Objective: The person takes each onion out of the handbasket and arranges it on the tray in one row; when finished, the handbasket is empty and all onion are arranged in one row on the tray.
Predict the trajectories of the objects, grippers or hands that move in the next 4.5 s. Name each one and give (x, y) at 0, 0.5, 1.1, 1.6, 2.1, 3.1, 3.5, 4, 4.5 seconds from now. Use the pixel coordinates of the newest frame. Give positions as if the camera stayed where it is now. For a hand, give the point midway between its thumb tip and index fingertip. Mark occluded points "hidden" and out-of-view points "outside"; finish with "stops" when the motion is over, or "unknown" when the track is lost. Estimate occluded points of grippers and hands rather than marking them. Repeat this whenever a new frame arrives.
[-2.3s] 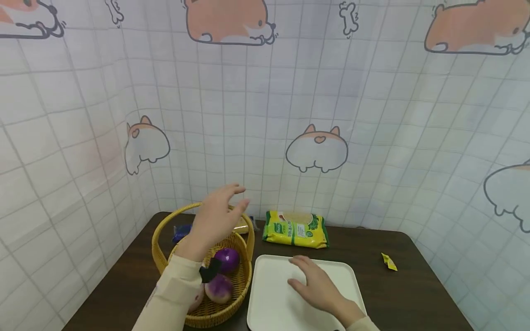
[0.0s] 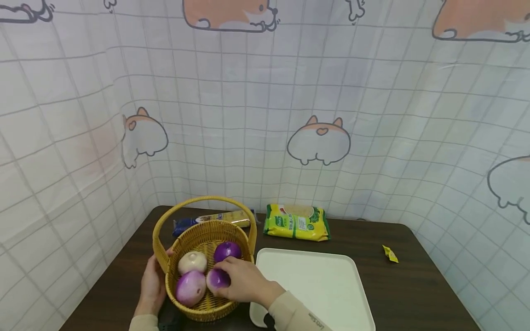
white and purple onion: (218, 280) (218, 283) (220, 278) (233, 269) (249, 264) (273, 267) (268, 268) stops
right hand: (215, 275) (216, 279) (215, 272) (232, 265) (247, 257) (272, 260) (268, 263) stops

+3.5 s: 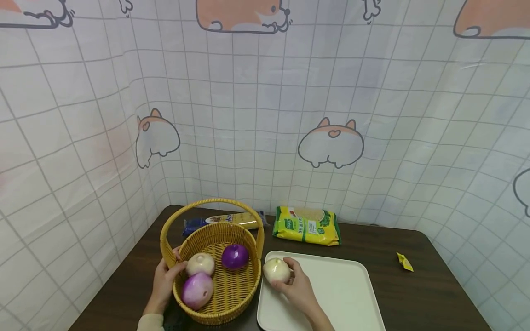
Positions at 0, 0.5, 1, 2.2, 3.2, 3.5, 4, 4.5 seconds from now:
dark purple onion: (235, 257) (235, 257) (235, 257) (235, 257) (232, 256) (231, 257) (228, 260) (220, 273)
right hand: (277, 266) (274, 267) (274, 266) (276, 254) (230, 251) (229, 248) (226, 255) (220, 270)

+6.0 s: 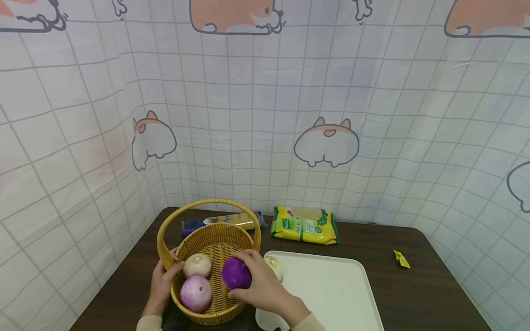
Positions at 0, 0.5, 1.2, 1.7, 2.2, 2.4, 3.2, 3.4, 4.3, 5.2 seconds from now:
dark purple onion: (236, 273) (257, 271) (289, 266) (301, 267) (305, 271) (300, 272) stops
right hand: (229, 268) (251, 266) (282, 261) (295, 260) (299, 264) (296, 265) unknown

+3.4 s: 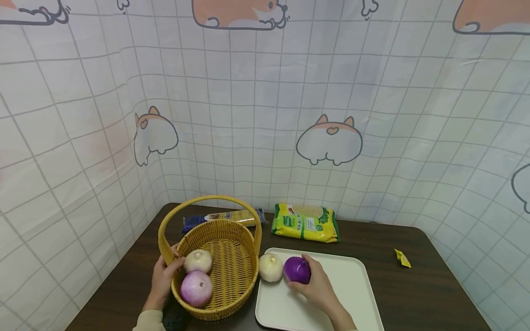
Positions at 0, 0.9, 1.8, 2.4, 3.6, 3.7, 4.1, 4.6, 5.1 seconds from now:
large purple onion: (196, 289) (196, 289) (196, 289) (196, 289) (197, 290) (198, 291) (198, 292) (203, 289) (206, 283)
right hand: (294, 265) (300, 261) (268, 261) (224, 278) (200, 286) (201, 286) (200, 285) (203, 284) (204, 277)

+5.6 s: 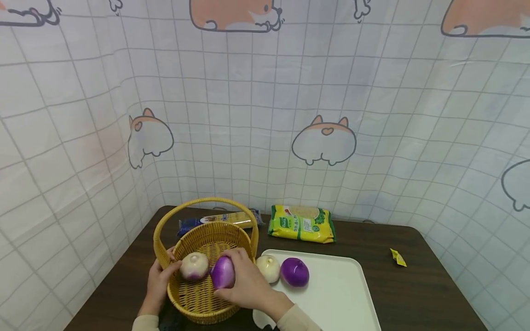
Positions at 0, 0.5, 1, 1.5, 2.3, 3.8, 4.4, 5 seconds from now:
large purple onion: (223, 274) (241, 272) (255, 272) (281, 266) (321, 269) (327, 279) stops
right hand: (219, 268) (235, 265) (252, 266) (277, 260) (317, 261) (326, 273) stops

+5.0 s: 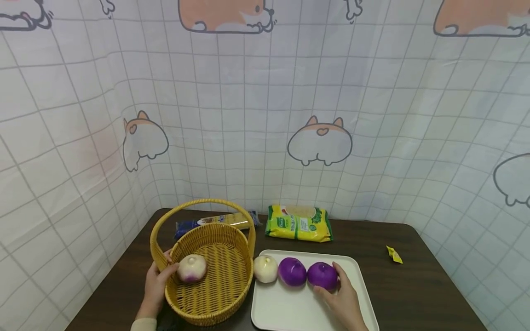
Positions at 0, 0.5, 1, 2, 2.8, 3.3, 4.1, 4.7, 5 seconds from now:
right hand: (321, 270) (323, 270) (331, 261) (263, 261) (223, 263) (210, 259) (198, 263) (193, 270) (193, 271)

